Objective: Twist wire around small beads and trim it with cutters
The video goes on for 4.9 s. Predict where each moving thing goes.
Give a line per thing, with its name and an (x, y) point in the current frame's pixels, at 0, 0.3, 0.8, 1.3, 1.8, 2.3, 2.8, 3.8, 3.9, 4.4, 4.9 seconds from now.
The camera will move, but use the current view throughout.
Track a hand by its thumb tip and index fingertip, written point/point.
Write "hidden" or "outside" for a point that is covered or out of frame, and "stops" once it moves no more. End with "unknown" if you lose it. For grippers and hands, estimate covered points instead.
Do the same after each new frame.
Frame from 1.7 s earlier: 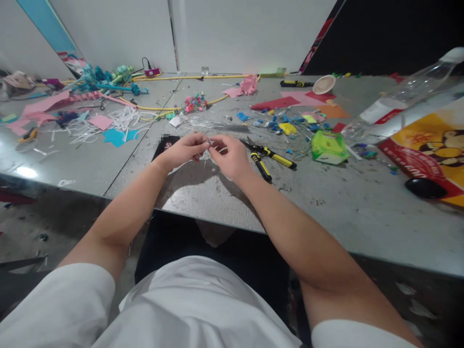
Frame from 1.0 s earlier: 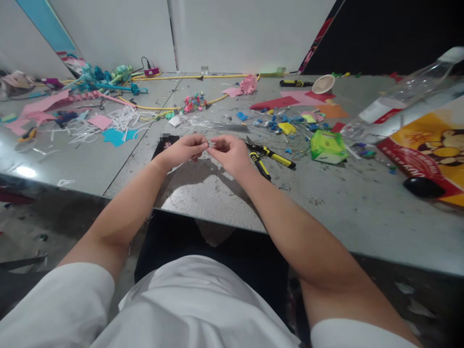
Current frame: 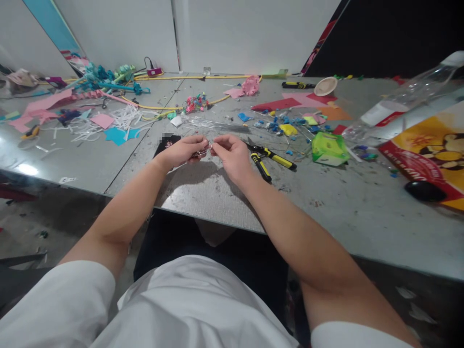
left hand: (216, 140)/(202, 149) (214, 139)/(199, 147) (215, 142)/(202, 149) (215, 147)/(206, 148) (211, 149)/(203, 148) (216, 153)/(206, 151) (213, 148)/(202, 144) (215, 147)/(206, 147) (216, 147)/(206, 147) (215, 146)/(204, 149) (215, 143)/(202, 151)

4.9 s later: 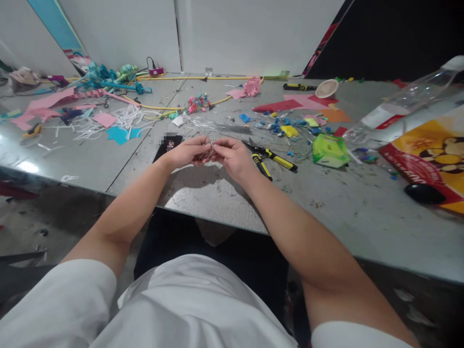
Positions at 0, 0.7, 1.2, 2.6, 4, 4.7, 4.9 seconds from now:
right hand: (205, 145)/(213, 146) (205, 142)/(214, 145) (202, 150)/(205, 140) (206, 152)/(204, 149) (210, 152)/(209, 156) stops

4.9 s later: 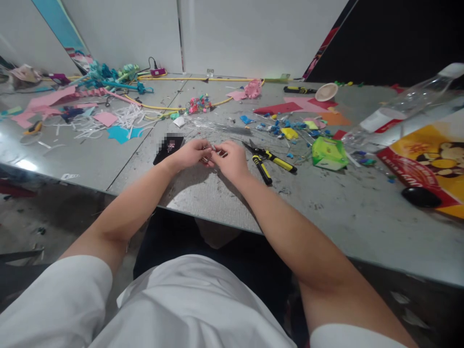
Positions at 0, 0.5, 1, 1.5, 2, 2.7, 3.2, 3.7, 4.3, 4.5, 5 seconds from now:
thin silver wire piece: (212, 150) (210, 148) (216, 152) (213, 154) (209, 157) (208, 159) (208, 160) (208, 163) (206, 159) (207, 162) (208, 163)
left hand: (215, 152)/(211, 153) (213, 151)/(212, 152) (217, 151)/(213, 155) (215, 155)/(207, 156) (210, 157)/(203, 160) (211, 162)/(204, 164) (209, 161)/(204, 163) (210, 167)/(203, 167) stops
right hand: (209, 152)/(209, 153) (206, 150)/(209, 156) (211, 146)/(213, 151) (207, 157)/(212, 154) (205, 158)/(206, 157) (206, 160)/(207, 161) (207, 161)/(207, 161) (203, 163)/(208, 165) (208, 159)/(203, 164) stops

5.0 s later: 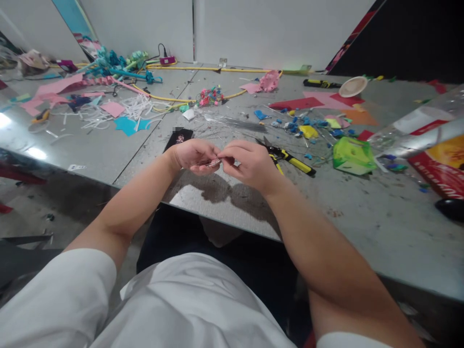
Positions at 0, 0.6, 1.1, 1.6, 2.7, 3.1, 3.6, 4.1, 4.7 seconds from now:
thin silver wire piece: (218, 159) (217, 160) (223, 150) (224, 145) (223, 143) (223, 143) (224, 147) stops
left hand: (217, 162)/(210, 161) (219, 161)/(208, 163) (221, 152)/(216, 153) (222, 146)/(219, 149) (226, 149)/(219, 149) (226, 147)/(221, 151) (225, 147)/(225, 153) (229, 150)/(223, 155) (229, 149)/(222, 153)
right hand: (222, 156)/(216, 162) (217, 159)/(213, 164) (223, 150)/(215, 149) (220, 145)/(222, 147) (222, 144)/(219, 146) (223, 144)/(219, 147) (223, 145)/(222, 148) (223, 147)/(224, 149) (217, 145)/(226, 148)

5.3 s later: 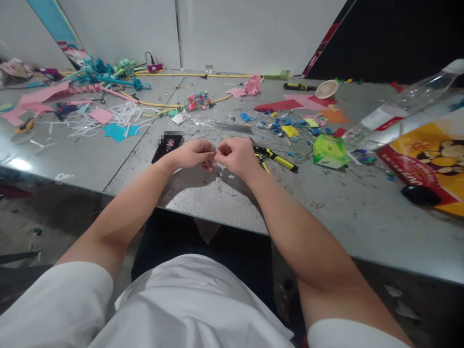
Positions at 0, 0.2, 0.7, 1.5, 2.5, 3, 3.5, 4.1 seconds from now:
left hand: (219, 158)/(211, 159) (220, 158)/(211, 159) (219, 153)/(213, 156) (217, 155)/(211, 155) (220, 153)/(207, 152) (221, 151)/(206, 151) (215, 156)/(205, 155) (209, 156)/(205, 156)
right hand: (212, 153)/(217, 156) (212, 153)/(218, 157) (207, 146)/(216, 144) (208, 148)/(213, 147) (212, 149)/(215, 154) stops

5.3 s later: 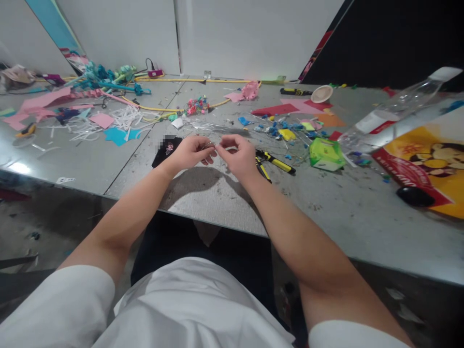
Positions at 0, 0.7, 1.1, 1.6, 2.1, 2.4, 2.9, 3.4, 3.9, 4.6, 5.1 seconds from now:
thin silver wire piece: (215, 146) (217, 146) (216, 149) (218, 151) (205, 138) (200, 136) (202, 127) (206, 128) (207, 127) (207, 127) (205, 139)
yellow and black pliers: (265, 159) (265, 159) (265, 159) (265, 159) (257, 155) (253, 156) (227, 148) (221, 150) (220, 151) (226, 151) (229, 156)
left hand: (219, 152)/(211, 155) (219, 152)/(211, 148) (212, 154)/(210, 154) (210, 155)/(214, 158) (210, 141)/(200, 138) (206, 137)/(195, 136) (204, 132)/(200, 132) (205, 134)/(204, 131) (207, 138)/(206, 140) (206, 135)/(205, 138) (202, 143)/(201, 146)
right hand: (212, 145)/(216, 144) (214, 146)/(217, 152) (210, 145)/(218, 151) (210, 145)/(220, 155) (248, 169)/(258, 157) (251, 167)/(255, 160) (215, 150)/(224, 148) (214, 159)/(216, 152) (213, 157)/(215, 155) (221, 157)/(221, 158) (224, 162)/(223, 164)

